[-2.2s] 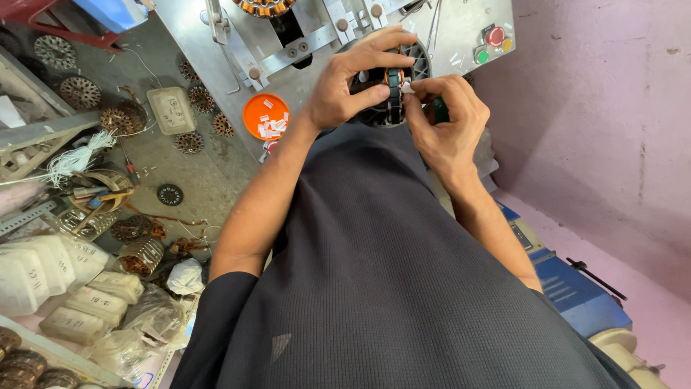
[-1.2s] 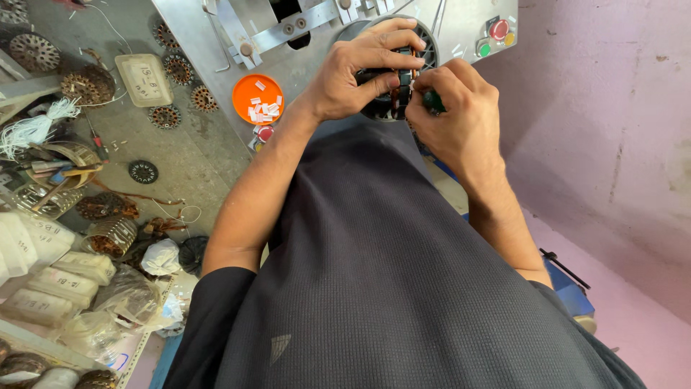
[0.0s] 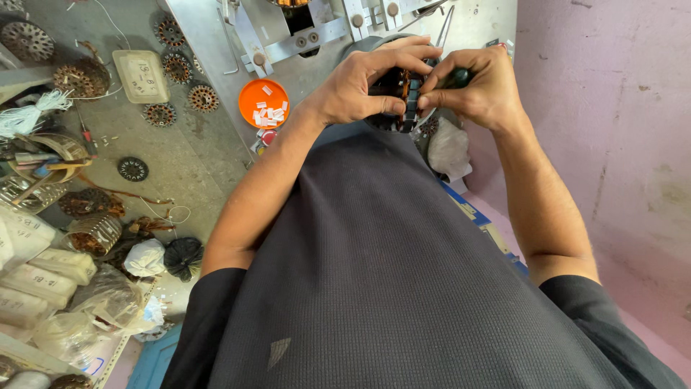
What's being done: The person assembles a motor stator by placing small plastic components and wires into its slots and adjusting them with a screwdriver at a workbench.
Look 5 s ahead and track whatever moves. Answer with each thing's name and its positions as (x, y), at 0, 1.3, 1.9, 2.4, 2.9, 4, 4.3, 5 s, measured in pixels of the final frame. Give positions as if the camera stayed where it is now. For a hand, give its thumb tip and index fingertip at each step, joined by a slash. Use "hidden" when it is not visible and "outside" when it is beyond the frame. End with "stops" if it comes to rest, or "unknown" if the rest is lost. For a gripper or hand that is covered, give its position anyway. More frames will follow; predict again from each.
green-handled screwdriver: (458, 79) (449, 93) (446, 108) (451, 105) (471, 93) (479, 104) (478, 101) (485, 105)
round stator with orange copper coils: (292, 2) (292, 2) (292, 2) outside outside outside outside outside
left hand: (404, 118)/(424, 76) (404, 114)/(423, 73) (323, 44)/(305, 26) (324, 3)/outside (418, 113)/(381, 12) outside outside (311, 12)/outside
right hand: (419, 94)/(430, 88) (417, 101)/(433, 94) (426, 100)/(430, 93) (439, 103)/(446, 74) (474, 91)/(492, 64) (499, 97)/(503, 86) (498, 95)/(505, 81) (481, 104)/(506, 87)

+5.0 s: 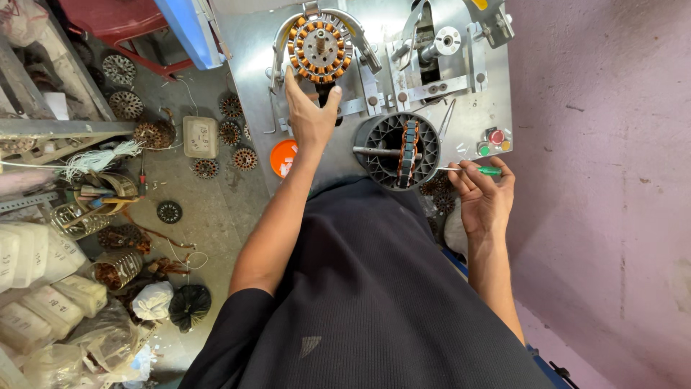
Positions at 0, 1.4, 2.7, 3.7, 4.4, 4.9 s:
copper-wound stator with shaft: (409, 152) (407, 151) (411, 147) stops
green-handled screwdriver: (476, 170) (471, 172) (434, 191) (465, 150) (469, 155) (470, 164)
left hand: (338, 90)/(286, 67) (413, 200)/(414, 113) (404, 156)/(421, 138) (408, 147)/(421, 134) (398, 143)/(403, 121) (292, 155)/(284, 145)
right hand: (472, 168)/(495, 157) (465, 169)/(491, 160) (424, 177)/(450, 204) (449, 144)/(486, 147) (454, 147)/(495, 149) (451, 154)/(494, 150)

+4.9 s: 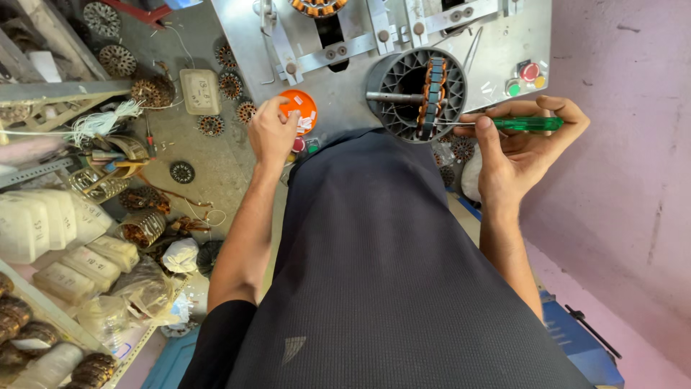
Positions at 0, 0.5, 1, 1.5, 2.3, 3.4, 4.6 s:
copper-wound stator with shaft: (433, 97) (433, 97) (433, 97) (433, 97) (433, 97) (432, 104) (431, 113)
green-handled screwdriver: (505, 124) (502, 134) (453, 158) (456, 163) (453, 156) (472, 148) (459, 136)
small white plastic insert: hidden hidden (338, 107) (416, 143) (421, 144) (444, 117) (439, 115)
left hand: (297, 113)/(287, 101) (300, 107)/(295, 103) (334, 107)/(334, 105) (406, 146)/(408, 139) (415, 143)/(414, 137) (417, 121)/(428, 86) (428, 115)/(443, 99)
right hand: (482, 112)/(538, 106) (510, 120)/(530, 112) (425, 141)/(426, 128) (421, 141)/(431, 137) (428, 143)/(434, 137) (445, 123)/(455, 118) (442, 124)/(445, 115)

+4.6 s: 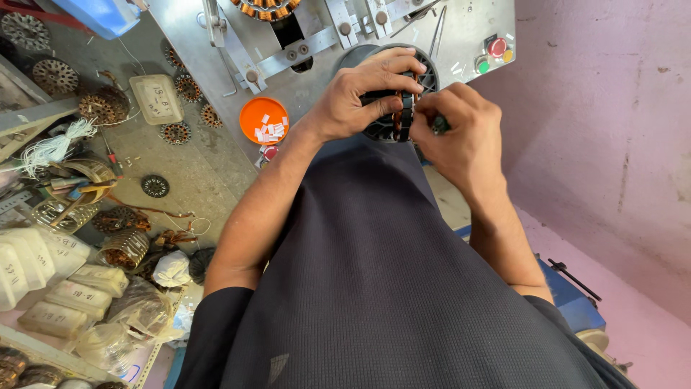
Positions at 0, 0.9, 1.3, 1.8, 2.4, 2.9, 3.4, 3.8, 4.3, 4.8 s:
green-handled screwdriver: (439, 124) (458, 89) (456, 95) (490, 93) (464, 141) (450, 144) (486, 114) (473, 85) (473, 105) (487, 105)
left hand: (404, 106)/(417, 88) (400, 126)/(418, 88) (401, 127)/(421, 75) (411, 141)/(426, 55) (400, 107)/(429, 72) (407, 111)/(424, 87) (402, 100)/(421, 82) (404, 101)/(420, 82) (402, 97)/(410, 68) (262, 128)/(254, 122)
right hand: (420, 113)/(422, 105) (416, 109)/(425, 102) (417, 109)/(428, 97) (506, 90)/(522, 77) (439, 129)/(501, 145) (436, 131)/(475, 161) (460, 105)/(514, 112) (449, 84)/(498, 73) (458, 102)/(509, 105) (474, 87)/(505, 81)

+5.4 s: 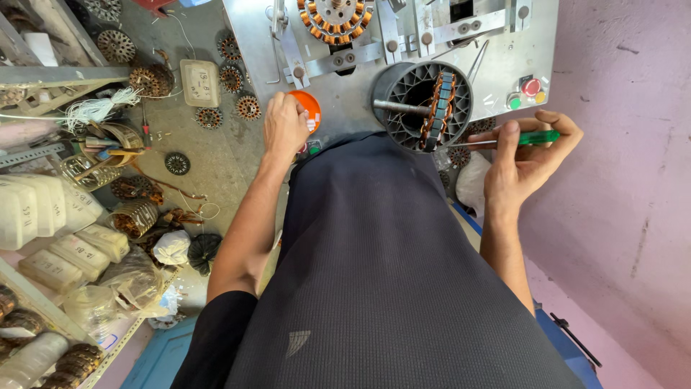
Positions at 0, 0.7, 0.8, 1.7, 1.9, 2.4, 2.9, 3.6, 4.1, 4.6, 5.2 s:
copper-wound stator with shaft: (441, 110) (441, 110) (441, 110) (441, 110) (441, 110) (441, 110) (443, 121) (447, 126) (443, 126) (441, 126) (437, 125)
green-handled screwdriver: (514, 139) (471, 171) (464, 176) (463, 158) (466, 166) (474, 167) (486, 160) (472, 157) (476, 132) (492, 123) (487, 113)
small white plastic insert: hidden (418, 146) (424, 150) (430, 152) (434, 154) (447, 147) (459, 134) (458, 129) hidden hidden hidden
left hand: (306, 113)/(298, 110) (414, 146)/(415, 140) (415, 154)/(416, 143) (427, 158)/(428, 145) (427, 158)/(427, 146) (440, 151)/(444, 135) (435, 128)/(473, 93) (441, 132)/(464, 113) (443, 125)/(458, 113) (433, 136)/(457, 108) (432, 136)/(450, 106)
right hand: (510, 119)/(536, 119) (420, 149)/(428, 145) (427, 147)/(435, 142) (438, 151)/(444, 147) (435, 157)/(449, 150) (450, 149)/(460, 143) (461, 137)/(471, 134) (459, 132)/(467, 133) (454, 129)/(462, 122) (452, 131)/(460, 121) (446, 125)/(457, 117)

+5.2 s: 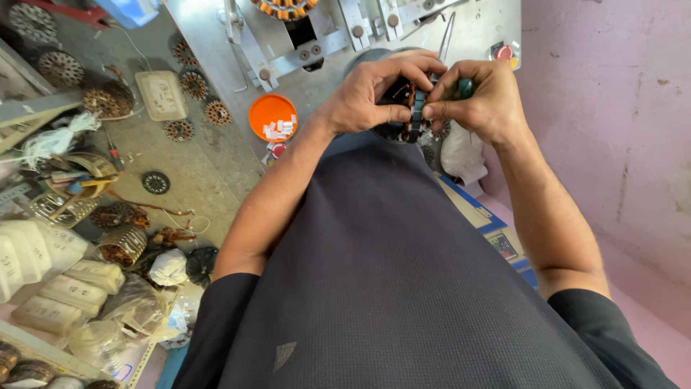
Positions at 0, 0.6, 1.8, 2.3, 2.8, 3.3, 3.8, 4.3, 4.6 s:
copper-wound stator with shaft: (417, 108) (425, 108) (417, 106) (421, 100) (421, 101) (421, 100) (439, 104) stops
green-handled screwdriver: (464, 88) (493, 98) (453, 149) (476, 105) (491, 83) (482, 105) (516, 115) (494, 123) (482, 126)
left hand: (412, 121)/(426, 87) (430, 155)/(460, 62) (412, 113)/(431, 86) (415, 101)/(435, 79) (418, 101)/(434, 81) (411, 95)/(421, 68) (282, 127)/(274, 121) (293, 130)/(286, 127) (292, 130)/(290, 125)
right hand: (425, 106)/(435, 97) (512, 84)/(530, 62) (439, 133)/(474, 168) (455, 101)/(504, 92) (468, 78)/(520, 65) (460, 98)/(516, 86) (490, 108)/(553, 87) (468, 118)/(532, 90) (448, 127)/(510, 82)

